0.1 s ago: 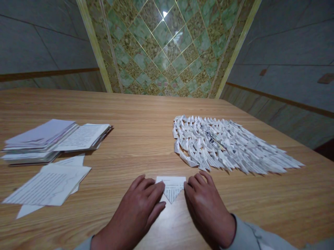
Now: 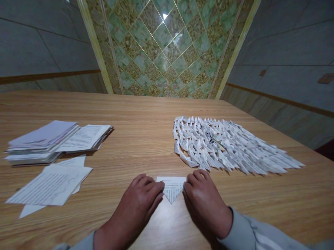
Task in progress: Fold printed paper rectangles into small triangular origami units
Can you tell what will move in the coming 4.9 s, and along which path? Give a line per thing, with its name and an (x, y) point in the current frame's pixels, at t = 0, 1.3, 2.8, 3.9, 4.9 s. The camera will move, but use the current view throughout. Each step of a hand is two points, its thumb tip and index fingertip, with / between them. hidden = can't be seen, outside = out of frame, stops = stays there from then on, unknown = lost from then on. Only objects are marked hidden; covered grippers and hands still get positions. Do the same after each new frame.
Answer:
folded printed paper piece: (171, 187) (168, 200) (166, 180) (170, 181) (169, 180)
left hand: (161, 193)/(165, 190) (159, 195)/(159, 197) (158, 183)/(155, 187) (160, 184)/(163, 188) (159, 183)/(163, 185)
right hand: (183, 189)/(185, 192) (169, 197)/(166, 185) (173, 181)/(174, 182) (183, 176)/(178, 178) (181, 181)/(181, 184)

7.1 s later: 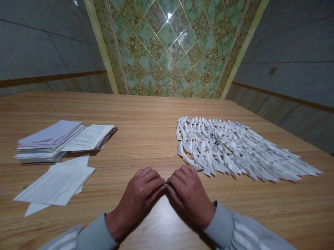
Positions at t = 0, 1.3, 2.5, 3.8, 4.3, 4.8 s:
folded printed paper piece: (166, 184) (169, 184) (168, 189) (167, 191) (166, 189) (164, 190)
left hand: (166, 185)/(164, 189) (157, 176)/(154, 186) (159, 174)/(160, 178) (171, 198)/(167, 188) (163, 191)/(165, 175) (162, 186)/(163, 183)
right hand: (167, 184)/(169, 188) (187, 168)/(190, 175) (174, 189)/(174, 194) (168, 186)/(171, 193) (173, 189)/(171, 188) (172, 186)/(169, 192)

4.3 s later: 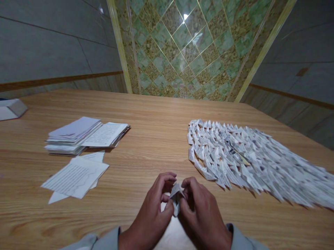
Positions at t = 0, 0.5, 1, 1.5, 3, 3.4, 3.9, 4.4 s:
folded printed paper piece: (176, 197) (175, 197) (176, 201) (178, 197) (181, 200) (180, 204) (183, 203) (176, 202)
left hand: (174, 198)/(176, 181) (173, 193)/(175, 191) (170, 193)/(175, 199) (169, 189)/(175, 182) (176, 190)/(178, 200) (177, 191)/(173, 205) (181, 199)/(177, 199) (174, 187)/(175, 199)
right hand: (184, 197)/(182, 196) (184, 194)/(180, 201) (180, 190)/(177, 190) (181, 188)/(180, 192) (184, 186)/(187, 197) (182, 191)/(186, 201) (183, 188)/(186, 198) (180, 191)/(182, 198)

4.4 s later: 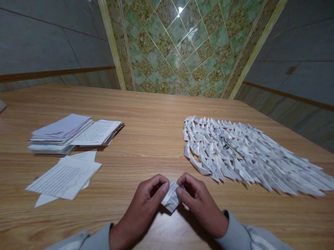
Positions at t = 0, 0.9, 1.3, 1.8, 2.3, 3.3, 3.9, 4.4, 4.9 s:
folded printed paper piece: (171, 197) (173, 185) (174, 186) (170, 193) (172, 197) (173, 189) (173, 189) (176, 191) (177, 195)
left hand: (170, 184)/(171, 195) (168, 186)/(169, 182) (171, 185)/(168, 183) (170, 188)/(169, 187) (170, 188)/(169, 185) (171, 190)/(171, 192) (171, 193)/(174, 190) (173, 192)/(178, 193) (175, 191)/(172, 201)
right hand: (175, 187)/(178, 194) (178, 184)/(179, 185) (181, 189)/(177, 181) (176, 188)/(173, 194) (176, 189)/(176, 189) (174, 192)/(172, 193) (176, 193)/(166, 191) (175, 188)/(176, 192) (174, 190)/(177, 198)

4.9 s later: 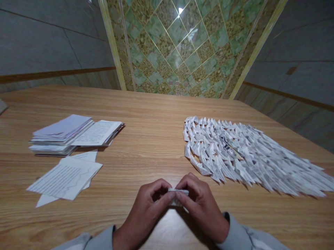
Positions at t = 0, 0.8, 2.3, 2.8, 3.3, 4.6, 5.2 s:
folded printed paper piece: (178, 196) (177, 202) (177, 180) (174, 175) (176, 176) (176, 190) (176, 191)
left hand: (176, 192)/(172, 202) (175, 193)/(168, 211) (173, 183)/(168, 188) (167, 174)/(165, 179) (163, 176)/(164, 180) (170, 192)/(174, 195) (170, 189)/(170, 194)
right hand: (174, 191)/(177, 199) (179, 188)/(183, 196) (186, 178)/(186, 194) (180, 184)/(178, 189) (180, 181)/(175, 188) (177, 200)/(176, 193) (185, 189)/(184, 196)

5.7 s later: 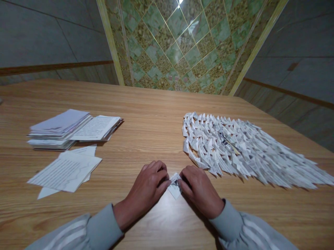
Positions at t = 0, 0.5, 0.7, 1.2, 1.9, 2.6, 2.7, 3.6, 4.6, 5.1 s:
left hand: (169, 180)/(168, 184) (168, 180)/(166, 184) (168, 181)/(167, 182) (170, 177)/(169, 180) (170, 179)/(167, 179) (171, 180)/(170, 182) (170, 178)/(170, 183) (171, 183)/(171, 181) (173, 182)/(173, 175) (171, 182)/(164, 181)
right hand: (181, 180)/(182, 184) (179, 181)/(183, 183) (179, 181)/(182, 183) (178, 177)/(181, 184) (178, 179)/(181, 187) (178, 179)/(182, 189) (178, 178)/(182, 188) (176, 180)/(181, 191) (178, 177)/(183, 187) (171, 189)/(176, 184)

